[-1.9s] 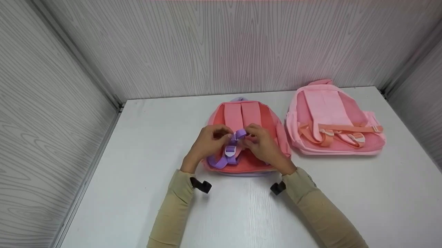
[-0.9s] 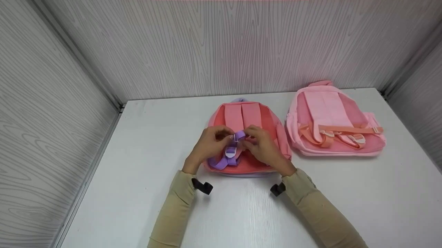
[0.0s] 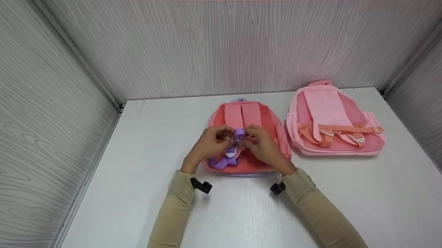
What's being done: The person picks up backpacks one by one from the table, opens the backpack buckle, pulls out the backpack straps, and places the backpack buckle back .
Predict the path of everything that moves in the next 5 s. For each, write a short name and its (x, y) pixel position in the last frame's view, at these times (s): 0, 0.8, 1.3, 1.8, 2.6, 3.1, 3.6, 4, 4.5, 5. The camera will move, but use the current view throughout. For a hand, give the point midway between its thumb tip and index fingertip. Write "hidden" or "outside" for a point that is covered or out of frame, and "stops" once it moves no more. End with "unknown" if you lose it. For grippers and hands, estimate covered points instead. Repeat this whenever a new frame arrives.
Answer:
right hand: (236, 135) (238, 130) (235, 127) (230, 130) (231, 130) (232, 129) (232, 128) (233, 128) (234, 127) (238, 125)

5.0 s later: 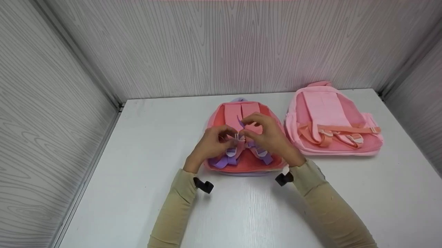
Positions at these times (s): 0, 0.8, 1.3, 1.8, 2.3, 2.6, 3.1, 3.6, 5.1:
purple backpack chest strap with white buckle: (242, 127) (249, 128) (252, 127) (253, 130) (258, 133) (259, 133) (262, 134) (263, 135) (267, 137)
left hand: (234, 135) (234, 135) (234, 135) (234, 134) (237, 135) (239, 135) (243, 135) (247, 134) (262, 135)
right hand: (238, 125) (250, 117) (260, 116) (269, 119) (275, 122) (277, 123) (279, 124) stops

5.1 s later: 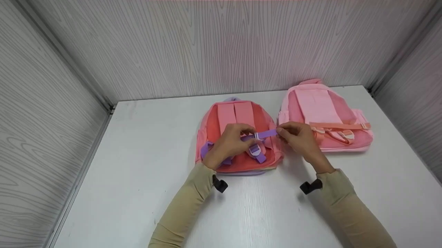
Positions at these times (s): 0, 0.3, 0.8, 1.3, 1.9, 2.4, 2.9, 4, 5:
left hand: (255, 134) (257, 134) (260, 133) (264, 134) (266, 135) (269, 136) stops

